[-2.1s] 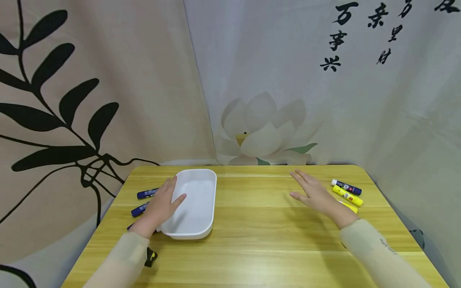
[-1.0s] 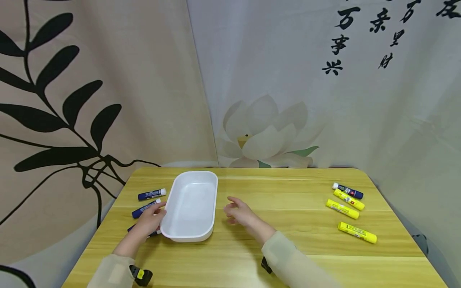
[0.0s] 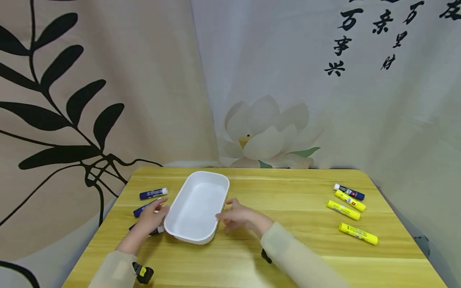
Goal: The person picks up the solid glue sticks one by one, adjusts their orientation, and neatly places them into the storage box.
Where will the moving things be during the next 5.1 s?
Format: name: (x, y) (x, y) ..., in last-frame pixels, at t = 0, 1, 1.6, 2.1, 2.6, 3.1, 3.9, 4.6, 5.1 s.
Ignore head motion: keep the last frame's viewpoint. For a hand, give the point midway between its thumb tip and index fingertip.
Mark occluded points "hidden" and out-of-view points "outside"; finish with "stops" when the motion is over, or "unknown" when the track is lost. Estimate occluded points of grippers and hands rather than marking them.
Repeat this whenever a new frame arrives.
white plastic storage box: (197, 206) (200, 206) (209, 199) (229, 194) (248, 198) (257, 201) stops
left hand: (164, 202) (170, 232) (168, 205) (187, 193) (207, 189) (215, 192) stops
right hand: (218, 207) (222, 174) (236, 179) (259, 184) (280, 192) (287, 197) (288, 197) (320, 205) (344, 229)

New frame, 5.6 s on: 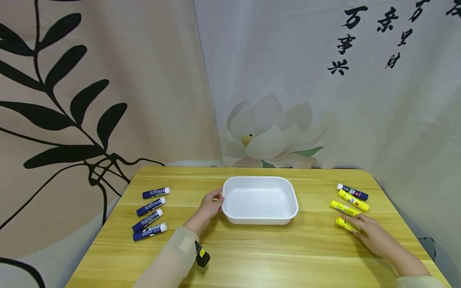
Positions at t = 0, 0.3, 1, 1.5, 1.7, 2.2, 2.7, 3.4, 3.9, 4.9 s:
yellow glue stick: (352, 228) (343, 222) (314, 204) (288, 193) (274, 196) (249, 200) (237, 203) (232, 205) stops
right hand: (341, 224) (332, 216) (308, 194) (284, 184) (269, 187) (242, 193) (230, 197) (227, 196) (237, 194) (300, 192)

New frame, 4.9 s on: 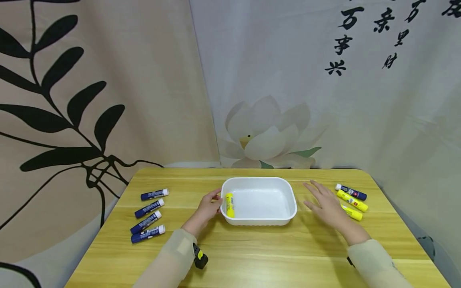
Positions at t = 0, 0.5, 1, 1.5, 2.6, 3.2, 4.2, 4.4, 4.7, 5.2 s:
yellow glue stick: (348, 211) (348, 211) (344, 210) (336, 203) (281, 193) (252, 202) (238, 205) stops
right hand: (299, 192) (326, 198) (334, 204) (324, 197) (277, 185) (245, 195) (234, 198) (237, 196) (248, 194) (280, 189)

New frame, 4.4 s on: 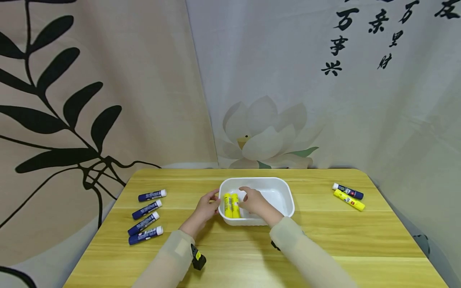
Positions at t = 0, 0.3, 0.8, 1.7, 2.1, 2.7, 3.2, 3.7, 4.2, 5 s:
yellow glue stick with red logo: (349, 200) (349, 200) (349, 200) (349, 200) (348, 202) (335, 196) (313, 188) (275, 189) (251, 203) (244, 205)
right hand: (235, 196) (246, 194) (278, 189) (329, 194) (337, 198) (326, 191) (308, 179) (272, 183) (244, 196) (238, 197)

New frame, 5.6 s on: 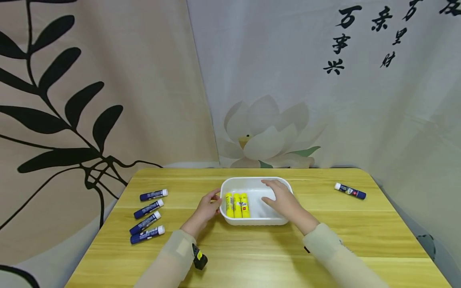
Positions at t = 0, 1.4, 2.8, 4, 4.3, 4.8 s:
navy glue stick with red logo: (351, 191) (349, 191) (338, 190) (285, 189) (275, 193) (260, 203)
right hand: (258, 189) (331, 181) (329, 183) (281, 183) (270, 186) (253, 198)

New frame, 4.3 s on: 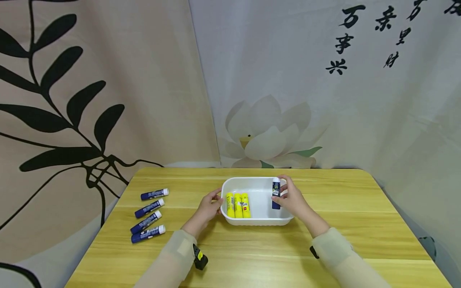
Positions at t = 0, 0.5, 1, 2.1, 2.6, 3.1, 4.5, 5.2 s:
navy glue stick with red logo: (276, 194) (261, 203) (254, 206) stops
blue glue stick with white cap: (148, 234) (148, 234) (148, 234) (148, 234) (148, 234) (148, 234) (152, 231) (174, 219)
left hand: (218, 193) (218, 193) (218, 193) (219, 193) (218, 193) (205, 195) (156, 225) (177, 209)
right hand: (271, 186) (254, 198) (247, 200) (287, 184) (288, 194) stops

